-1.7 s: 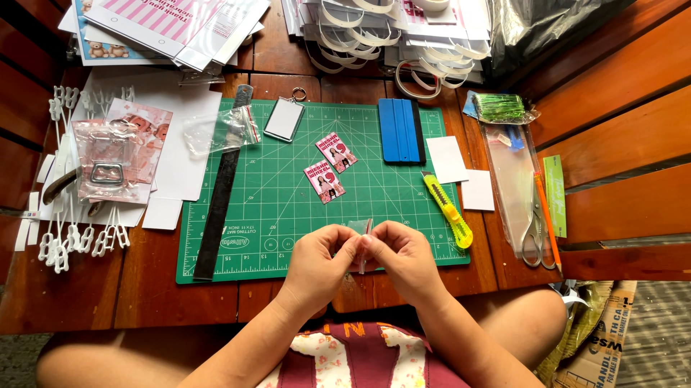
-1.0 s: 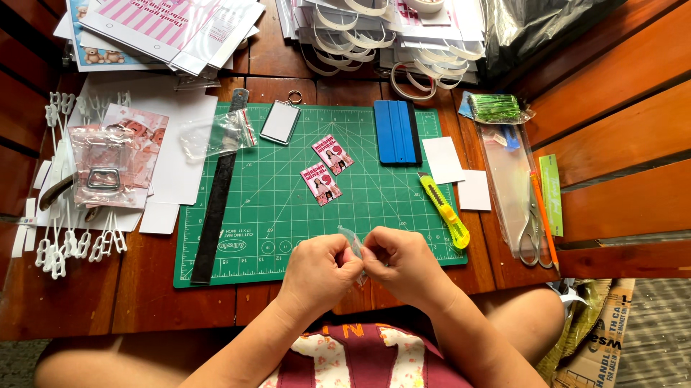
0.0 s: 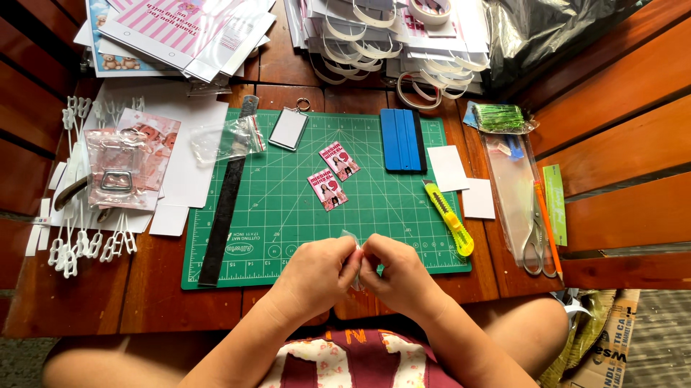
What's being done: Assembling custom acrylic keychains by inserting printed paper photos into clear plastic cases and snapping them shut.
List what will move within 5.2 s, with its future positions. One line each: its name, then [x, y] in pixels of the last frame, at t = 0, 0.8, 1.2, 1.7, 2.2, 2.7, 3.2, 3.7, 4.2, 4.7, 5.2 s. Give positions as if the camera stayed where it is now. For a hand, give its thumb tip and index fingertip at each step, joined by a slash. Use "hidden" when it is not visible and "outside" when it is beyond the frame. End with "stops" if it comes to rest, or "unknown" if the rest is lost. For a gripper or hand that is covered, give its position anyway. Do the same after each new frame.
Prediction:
clear acrylic keychain case with ring: [356, 264] [360, 263] [358, 254] [355, 243] [353, 233] [364, 212] [365, 218] [367, 217] [367, 217] [367, 217] [375, 218]
clear plastic wrapper sleeve: [354, 254] [359, 259] [350, 236] [335, 217] [350, 232] [262, 212] [313, 244] [369, 256] [392, 262] outside hidden
clear zip bag with red stripe: [228, 141] [228, 141] [228, 141] [228, 141] [228, 141] [228, 141] [228, 141] [242, 133] [388, 183] outside hidden
left hand: [358, 255]/[342, 267] [348, 263]/[334, 273] [354, 244]/[338, 261] [374, 252]/[356, 260] [328, 217]/[337, 214] [212, 199]/[230, 200] [283, 218]/[289, 214] [240, 140]/[222, 116] [364, 191]/[366, 200] [368, 260]/[368, 256] [367, 243]/[377, 194]
right hand: [365, 261]/[371, 268] [375, 259]/[382, 265] [371, 246]/[360, 249] [364, 257]/[354, 252] [366, 232]/[366, 234] [381, 212]/[380, 215] [378, 224]/[380, 202] [384, 247]/[386, 238] [411, 252]/[414, 245] outside [639, 351]/[642, 348]

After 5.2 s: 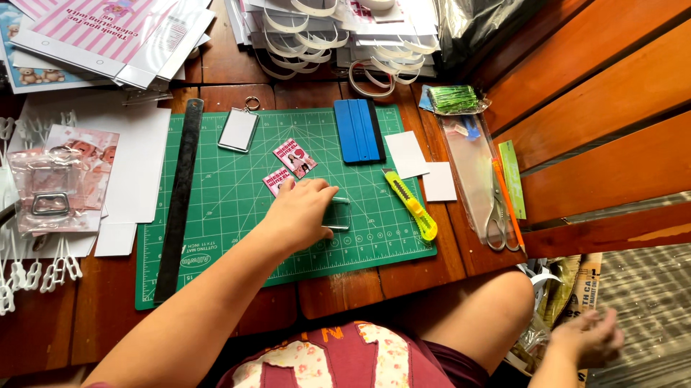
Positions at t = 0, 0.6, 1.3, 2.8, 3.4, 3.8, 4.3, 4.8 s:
clear acrylic keychain case with ring: [336, 213] [325, 211] [251, 242] hidden hidden [325, 274] [331, 275] [332, 277]
left hand: [330, 239]/[335, 188] [331, 220]/[320, 211] [214, 212]/[250, 231] [322, 248]/[358, 256] [320, 251]/[356, 253] [299, 244]/[343, 249] [314, 244]/[354, 248] [322, 256]/[358, 258]
right hand: [599, 312]/[601, 308] [353, 326]/[349, 311] [347, 307]/[352, 295] [326, 284]/[347, 254] [338, 267]/[354, 246] [321, 292]/[344, 242] [318, 290]/[343, 230] [332, 266]/[351, 224]

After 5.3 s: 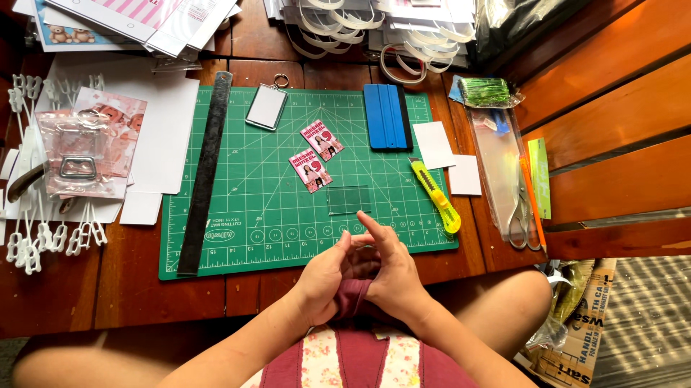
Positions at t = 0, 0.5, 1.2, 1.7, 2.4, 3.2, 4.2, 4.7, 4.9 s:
clear acrylic keychain case with ring: [362, 264] [351, 251] [334, 231] [349, 240] [342, 263] [335, 288] [313, 286] [324, 287] [329, 288]
left hand: [347, 232]/[378, 239] [349, 235]/[384, 239] [302, 199]/[342, 196] [348, 223]/[330, 187] [353, 239]/[388, 258] [311, 230]/[343, 233] [297, 301]/[280, 303] [298, 292]/[309, 275] [304, 300]/[313, 281]
right hand: [342, 284]/[359, 217] [373, 257]/[371, 221] [350, 271]/[355, 260] [353, 267]/[355, 260] [357, 257]/[390, 220] [347, 317]/[320, 248] [318, 285]/[315, 250] [321, 277]/[321, 257] [343, 303]/[325, 279]

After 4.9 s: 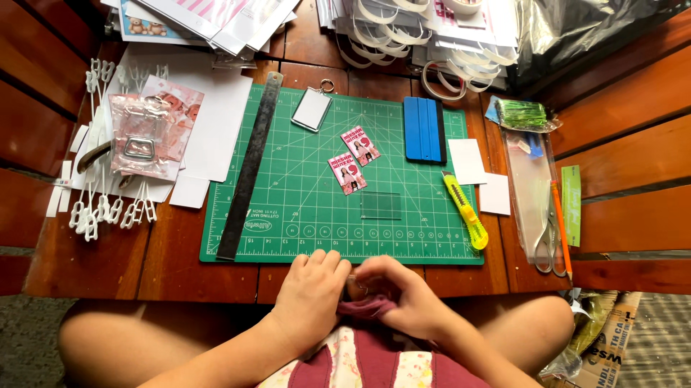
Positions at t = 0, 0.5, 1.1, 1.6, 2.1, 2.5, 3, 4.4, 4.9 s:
clear acrylic keychain case with ring: [357, 288] [367, 283] [355, 287] [281, 210] [321, 195] [337, 201] [336, 202] [356, 214] [356, 220]
pink printed photo card: [347, 172] [347, 172] [337, 165] [340, 173] [378, 167] [367, 200] [337, 198] [356, 214] [356, 220]
left hand: [331, 297]/[342, 280] [348, 298]/[357, 280] [334, 309]/[350, 273] [257, 192]/[290, 180] [301, 177]/[329, 174] [320, 187]/[333, 185] [321, 184]/[343, 179] [338, 208]/[354, 214] [345, 235]/[351, 216]
right hand: [372, 304]/[358, 278] [335, 181]/[337, 156] [338, 175]/[340, 145] [337, 185]/[336, 152] [392, 156]/[391, 150] [385, 193]/[381, 188] [345, 184]/[334, 176] [360, 202]/[361, 206] [369, 186]/[355, 181]

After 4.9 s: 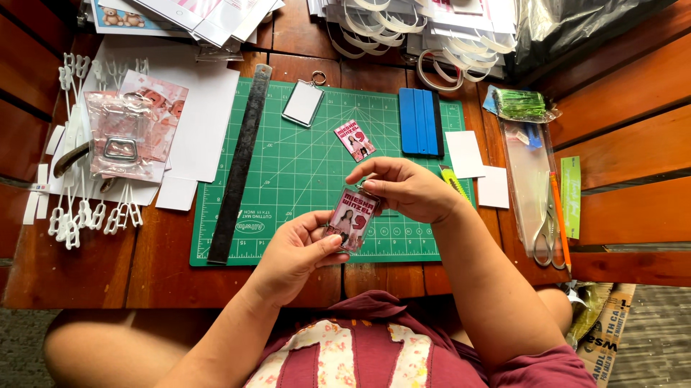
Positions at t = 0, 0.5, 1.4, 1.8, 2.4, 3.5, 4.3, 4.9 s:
clear acrylic keychain case with ring: [351, 220] [353, 224] [339, 213] [326, 221] [321, 214] [327, 215] stops
clear acrylic cover plate: [378, 204] [378, 204] [378, 204] [378, 204] [395, 193] [330, 214] stops
pink printed photo card: [351, 220] [353, 224] [338, 213] [326, 223] [321, 215] [327, 215] stops
left hand: [340, 236]/[346, 216] [345, 242]/[349, 219] [352, 222]/[345, 168] [316, 203]/[337, 190] [304, 196]/[330, 188] [304, 189]/[339, 190] [307, 192]/[333, 194] [322, 194]/[336, 204]
right hand: [364, 184]/[350, 178] [366, 186]/[357, 186] [332, 191]/[333, 183] [380, 211]/[375, 183] [383, 206]/[372, 182] [336, 208]/[328, 188] [331, 210]/[326, 190] [335, 202]/[336, 194]

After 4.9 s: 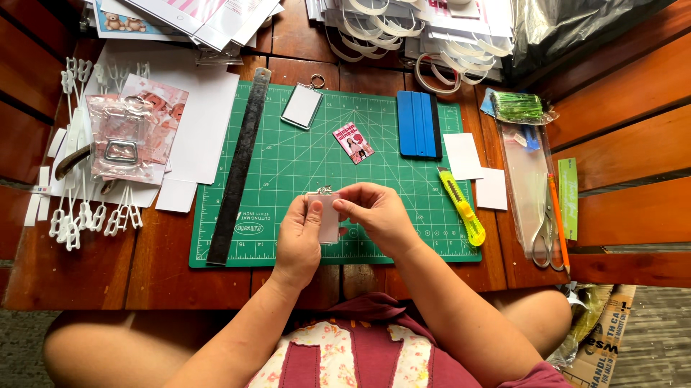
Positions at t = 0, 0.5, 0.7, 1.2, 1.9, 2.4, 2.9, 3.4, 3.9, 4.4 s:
clear acrylic keychain case with ring: [324, 218] [323, 221] [334, 213] [331, 224] [335, 208] [341, 203] [343, 197] [333, 216] [332, 223] [329, 223]
clear acrylic cover plate: [324, 218] [323, 221] [334, 213] [331, 224] [335, 208] [341, 203] [343, 197] [333, 216] [332, 223] [329, 223]
pink printed photo card: [324, 218] [323, 221] [334, 213] [331, 224] [335, 208] [341, 203] [343, 197] [333, 216] [332, 223] [329, 223]
left hand: [319, 197]/[332, 206] [330, 200]/[335, 211] [330, 208]/[332, 212] [330, 198]/[331, 210] [333, 209]/[330, 219] [337, 212]/[336, 228] [334, 218]/[335, 230] [339, 210]/[329, 207] [337, 210]/[322, 213] [326, 202]/[320, 206]
right hand: [332, 204]/[333, 196] [335, 204]/[338, 201] [344, 195]/[347, 193] [339, 201]/[340, 205] [341, 215]/[345, 219] [346, 209]/[348, 214] [344, 223]/[344, 214] [338, 238]/[337, 226] [328, 239]/[337, 233] [330, 229]/[337, 231]

